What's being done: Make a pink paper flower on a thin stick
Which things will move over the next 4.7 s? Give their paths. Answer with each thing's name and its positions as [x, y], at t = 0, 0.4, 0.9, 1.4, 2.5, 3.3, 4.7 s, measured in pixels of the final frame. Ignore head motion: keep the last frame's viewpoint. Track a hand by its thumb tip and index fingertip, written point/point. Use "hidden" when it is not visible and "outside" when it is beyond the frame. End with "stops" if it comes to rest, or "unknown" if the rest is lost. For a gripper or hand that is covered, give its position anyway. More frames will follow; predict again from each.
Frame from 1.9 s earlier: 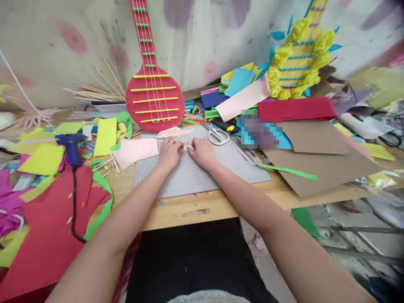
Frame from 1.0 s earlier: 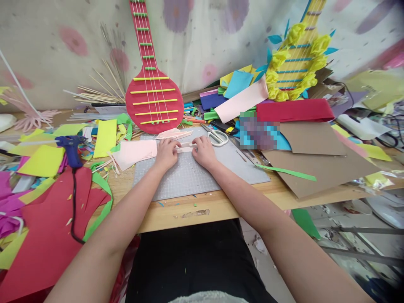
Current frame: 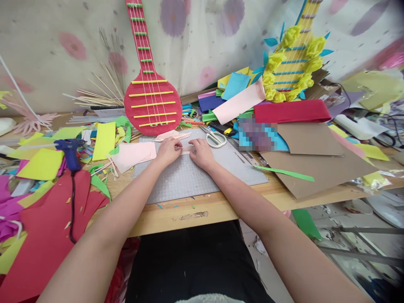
left hand: [180, 149]/[181, 148] [181, 155]/[183, 153] [179, 155]/[179, 152] [182, 150]/[178, 146] [184, 155]/[182, 147] [185, 150]/[181, 149] [192, 153]/[189, 151]
right hand: [192, 151]/[188, 144] [186, 150]/[188, 150] [189, 151]/[188, 148] [190, 147]/[193, 143] [190, 146]/[194, 141] [188, 143]/[193, 137] [200, 132]/[194, 138]

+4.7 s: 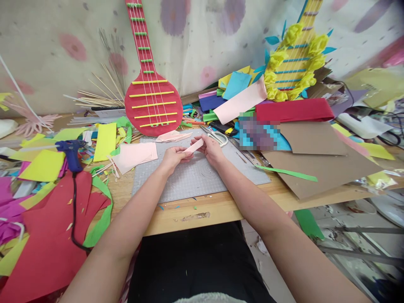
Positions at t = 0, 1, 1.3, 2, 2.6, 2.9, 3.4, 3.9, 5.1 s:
folded pale pink paper strip: [194, 147] [190, 149] [193, 147] [193, 147] [192, 146] [189, 148] [165, 128] [164, 134] [166, 135]
left hand: [194, 153]/[190, 151] [190, 149]/[189, 152] [189, 150]/[186, 152] [186, 153]/[180, 156] [190, 152]/[178, 151] [186, 155]/[172, 149] [162, 135]/[150, 131] [157, 130]/[146, 127] [134, 159]/[136, 153]
right hand: [201, 132]/[195, 139] [189, 147]/[190, 145] [193, 143]/[194, 141] [195, 142]/[195, 141] [195, 141]/[196, 141] [198, 138]/[200, 140] [201, 139]/[201, 138] stops

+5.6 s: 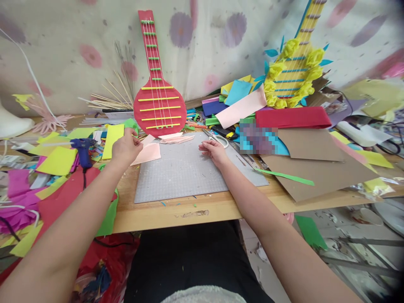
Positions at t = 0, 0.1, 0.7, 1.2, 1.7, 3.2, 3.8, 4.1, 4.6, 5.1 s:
pale pink paper piece: [146, 141] [155, 137] [185, 153] [184, 152] [185, 153] [186, 153] [184, 152] stops
left hand: [141, 145]/[137, 135] [151, 143]/[149, 135] [180, 160]/[175, 147] [174, 153]/[167, 144] [175, 153]/[168, 143] [184, 156]/[179, 151] [183, 156]/[179, 151] [166, 155]/[169, 148] [176, 155]/[175, 153] [172, 154]/[177, 148]
right hand: [203, 143]/[203, 143] [201, 144]/[201, 142] [198, 156]/[200, 155] [197, 150]/[200, 145] [199, 152]/[199, 146] [190, 154]/[197, 149] [191, 154]/[187, 150] [192, 153]/[187, 148] [192, 155]/[186, 147] [191, 151]/[188, 149]

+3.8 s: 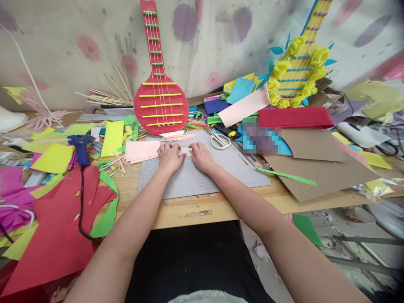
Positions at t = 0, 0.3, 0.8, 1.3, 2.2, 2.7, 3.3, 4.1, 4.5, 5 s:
left hand: [185, 154]/[180, 149] [166, 153]/[170, 146] [178, 153]/[177, 151] [173, 153]/[178, 146] [177, 153]/[174, 146] [181, 152]/[175, 145] [182, 152]/[177, 146] [178, 157]/[178, 151] [177, 160]/[177, 159] [176, 160]/[177, 159]
right hand: [193, 152]/[188, 148] [193, 152]/[189, 147] [194, 154]/[188, 146] [193, 149]/[189, 147] [193, 151]/[187, 148] [191, 153]/[186, 142] [193, 152]/[189, 152] [186, 160]/[186, 160] [185, 157]/[188, 159] [186, 157]/[189, 158]

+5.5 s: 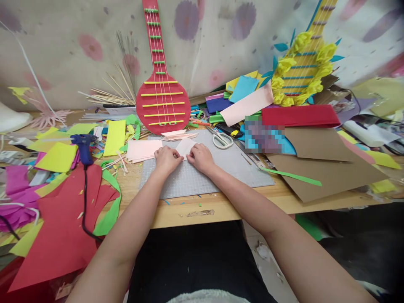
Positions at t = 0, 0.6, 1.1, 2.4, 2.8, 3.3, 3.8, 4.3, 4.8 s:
pale pink paper piece: [185, 147] [186, 146] [186, 147] [191, 149] [193, 148] stops
left hand: [183, 157]/[179, 158] [185, 156]/[184, 156] [187, 158]/[184, 157] [181, 155]/[184, 154] [190, 156]/[192, 156] [191, 152]/[192, 149] [190, 153]/[191, 153] stops
right hand: [188, 156]/[191, 157] [188, 156]/[191, 156] [194, 154]/[192, 152] [205, 152]/[198, 154] [206, 156]/[197, 152] [199, 155]/[196, 152] [196, 157]/[196, 153] [198, 156]/[196, 156] [199, 155]/[196, 155]

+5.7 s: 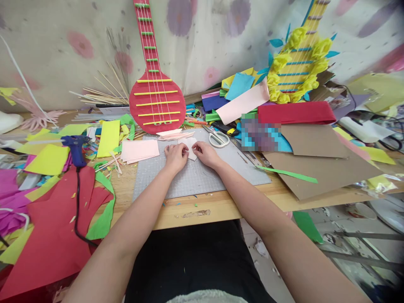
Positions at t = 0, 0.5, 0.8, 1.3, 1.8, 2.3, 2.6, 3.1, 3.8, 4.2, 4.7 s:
left hand: [187, 153]/[188, 151] [187, 153]/[189, 154] [189, 154]/[189, 154] [190, 156]/[189, 154] [191, 158]/[189, 154] [192, 158]/[189, 154] [194, 159]/[189, 154] [194, 159]/[189, 154] [188, 156]/[189, 155] [186, 156]/[188, 153] [177, 154]/[186, 148]
right hand: [195, 151]/[192, 149] [195, 151]/[192, 151] [195, 152]/[192, 152] [193, 152]/[192, 152] [193, 152]/[192, 151] [193, 152]/[191, 151] [194, 152]/[192, 150] [203, 149]/[199, 142] [192, 156]/[191, 152] [192, 158]/[190, 155] [196, 151]/[194, 149]

